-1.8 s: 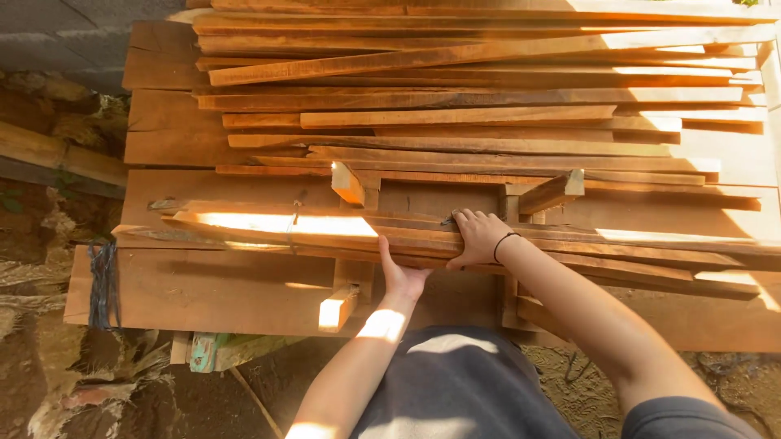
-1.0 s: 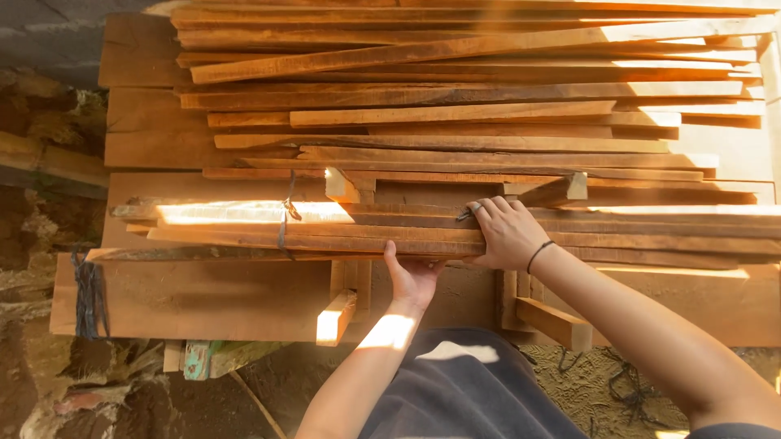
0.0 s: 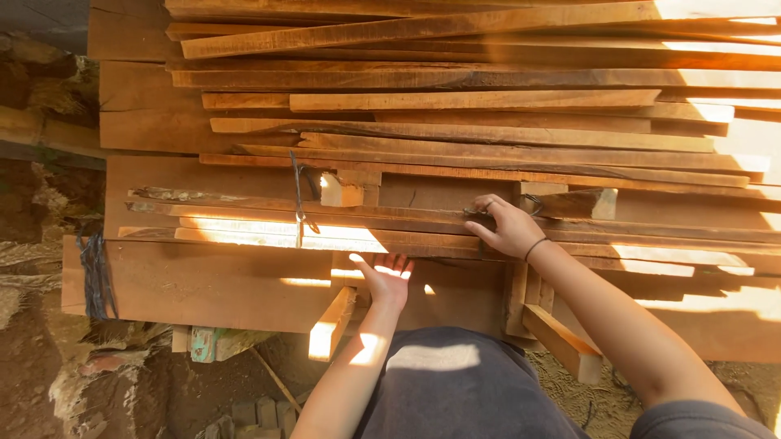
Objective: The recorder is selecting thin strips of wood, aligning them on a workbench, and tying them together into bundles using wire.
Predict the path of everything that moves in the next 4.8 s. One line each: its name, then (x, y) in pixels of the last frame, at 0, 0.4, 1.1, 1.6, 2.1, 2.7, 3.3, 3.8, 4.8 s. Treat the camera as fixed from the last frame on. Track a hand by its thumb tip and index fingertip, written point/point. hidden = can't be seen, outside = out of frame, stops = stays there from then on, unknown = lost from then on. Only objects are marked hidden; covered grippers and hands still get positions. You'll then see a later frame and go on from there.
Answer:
tied bundle of wood strips: (439, 234) (434, 230) (428, 242) (411, 273) (492, 315) (731, 337) outside outside outside
left hand: (350, 254)/(382, 250) (354, 249)/(383, 241) (343, 257)/(372, 246) (316, 307)/(348, 284) (410, 366)/(430, 301) (780, 376)/(750, 324) outside outside outside
right hand: (471, 226)/(480, 209) (496, 206)/(494, 206) (455, 214)/(477, 220) (498, 253)/(511, 249) (674, 346)/(648, 301) outside outside outside outside

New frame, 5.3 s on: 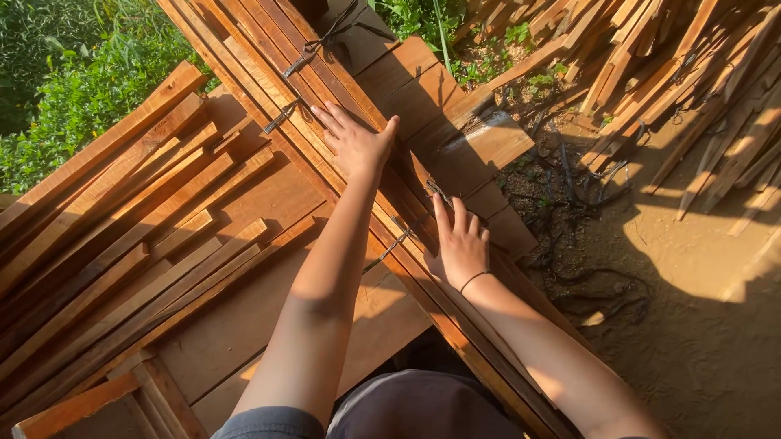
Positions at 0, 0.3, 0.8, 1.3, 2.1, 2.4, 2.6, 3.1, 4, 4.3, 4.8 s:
left hand: (396, 120)/(328, 101) (393, 121)/(333, 101) (389, 122)/(352, 99) (387, 127)/(347, 108) (266, 277)/(223, 260) (128, 380)/(73, 376) outside outside outside outside outside
right hand: (454, 245)/(437, 194) (453, 236)/(435, 201) (450, 237)/(430, 195) (448, 235)/(428, 198) (345, 277)/(351, 232) (203, 363)/(197, 322) outside/(74, 406) outside outside/(19, 406) outside/(8, 416) outside

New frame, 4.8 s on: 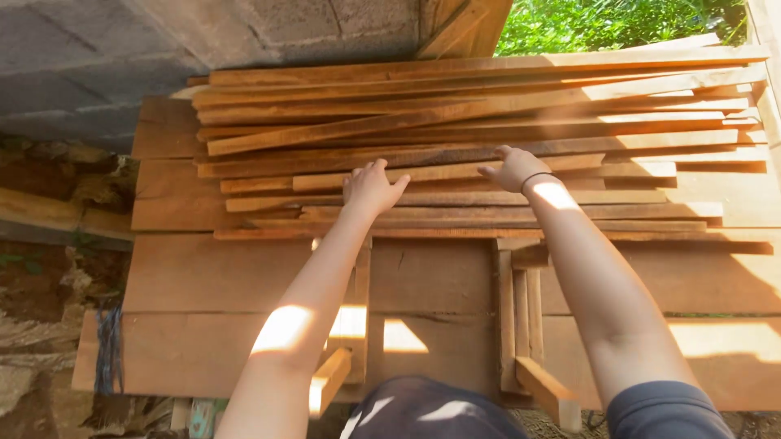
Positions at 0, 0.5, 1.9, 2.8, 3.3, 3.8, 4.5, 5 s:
pale pointed wood strip: (470, 85) (470, 85) (443, 126) (451, 197) (446, 203) (440, 191) (438, 248) (451, 262)
long square-ended orange wood strip: (482, 107) (468, 125) (457, 117) (489, 148) stops
left hand: (404, 178)/(383, 167) (417, 113)/(402, 108) (404, 84)/(388, 102) (412, 192)/(390, 164) (392, 204)/(395, 191) (387, 199)/(383, 179) (420, 268)/(408, 249) (411, 274)/(407, 264)
right hand: (482, 171)/(499, 155) (482, 94)/(500, 108) (467, 87)/(488, 99) (452, 192)/(481, 158) (471, 212)/(472, 185) (487, 211)/(491, 185) (487, 273)/(486, 247) (465, 278)/(468, 265)

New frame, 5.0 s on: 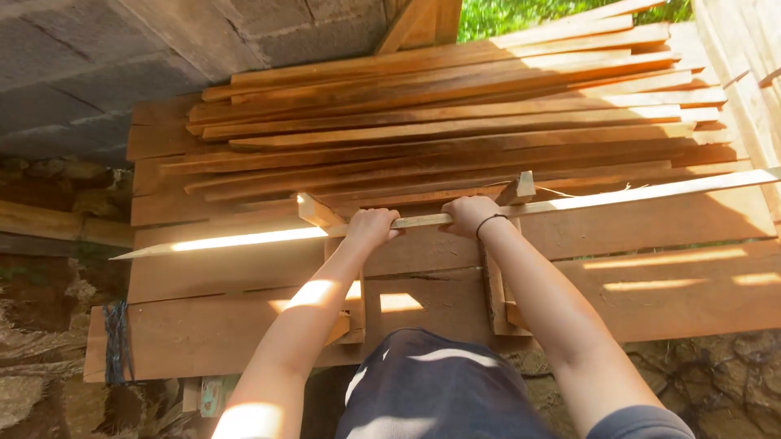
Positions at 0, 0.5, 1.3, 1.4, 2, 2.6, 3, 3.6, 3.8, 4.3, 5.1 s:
pale pointed wood strip: (433, 219) (430, 235) (432, 238) (432, 239) (430, 253) (430, 265) (431, 275) (429, 294) (428, 300) (430, 304) (433, 294)
left hand: (397, 233)/(393, 224) (400, 245)/(404, 237) (413, 246)/(409, 235) (413, 248)/(408, 236) (414, 255)/(410, 249) (408, 278)/(401, 266) (413, 286)/(401, 276) (406, 304)/(401, 289) (401, 309)/(397, 297) (413, 311)/(403, 300) (394, 150)/(389, 143)
right hand: (446, 230)/(448, 219) (440, 244)/(450, 236) (432, 242)/(441, 233) (434, 245)/(442, 234) (429, 254)/(446, 248) (435, 275)/(451, 259) (433, 284)/(448, 271) (438, 304)/(447, 289) (441, 309)/(446, 296) (436, 310)/(443, 297) (432, 150)/(446, 138)

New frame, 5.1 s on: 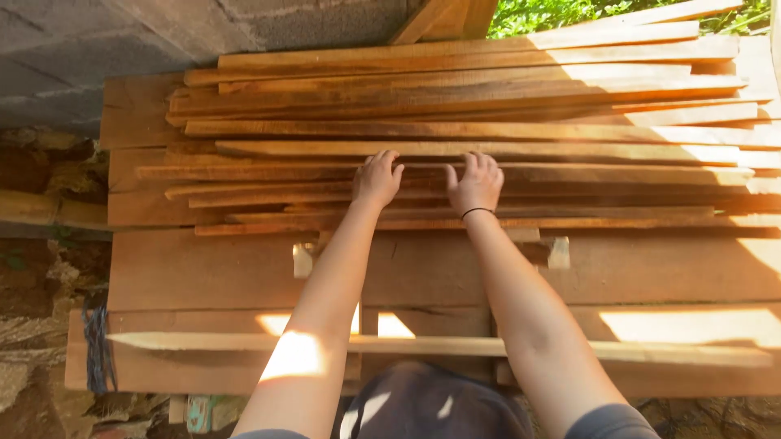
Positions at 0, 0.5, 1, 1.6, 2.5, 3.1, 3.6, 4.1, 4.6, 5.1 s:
shorter tan wood strip: (473, 150) (459, 137) (464, 178) (458, 246) (438, 259) (437, 261) (439, 278) (440, 287) (437, 302) (436, 314)
left hand: (401, 168)/(396, 157) (381, 146)/(378, 130) (417, 212)/(408, 180) (411, 280)/(409, 262) (398, 269)/(404, 256) (411, 272)/(404, 256) (418, 285)/(404, 275) (415, 295)/(406, 278) (411, 320)/(401, 300) (408, 319)/(397, 311)
right hand: (446, 169)/(464, 157) (484, 145)/(486, 124) (503, 213)/(506, 176) (478, 274)/(471, 245) (439, 273)/(453, 264) (437, 269)/(449, 254) (435, 296)/(456, 281) (441, 304)/(456, 289) (442, 323)/(456, 304) (446, 319)/(455, 315)

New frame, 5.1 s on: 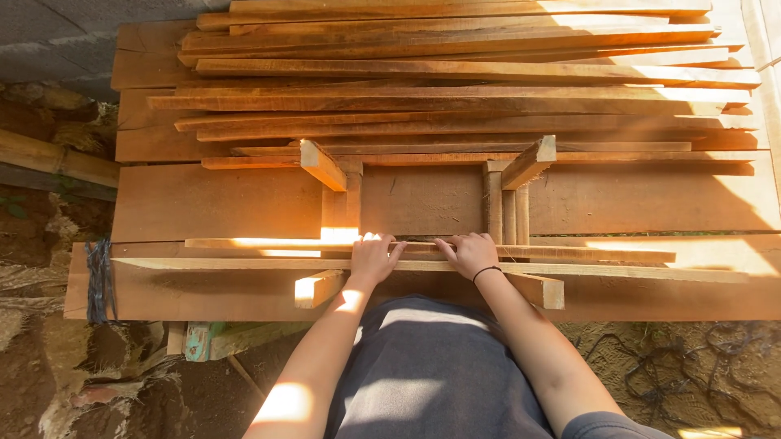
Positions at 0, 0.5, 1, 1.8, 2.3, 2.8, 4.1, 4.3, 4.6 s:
long brown wood strip: (437, 101) (437, 101) (437, 101) (437, 101) (437, 101) (427, 77) (445, 77) (445, 121) (440, 159)
left hand: (403, 243)/(393, 242) (404, 249)/(392, 250) (402, 273)/(390, 246) (407, 271)/(390, 250) (415, 185)/(405, 176) (399, 87)/(385, 79) (428, 101)/(412, 90) (423, 139)/(400, 121) (408, 175)/(392, 160)
right hand: (439, 243)/(448, 246) (437, 250)/(453, 254) (443, 267)/(449, 249) (444, 250)/(454, 243) (442, 169)/(452, 169) (453, 80)/(473, 71) (460, 91)/(474, 76) (467, 137)/(485, 110) (467, 172)/(472, 151)

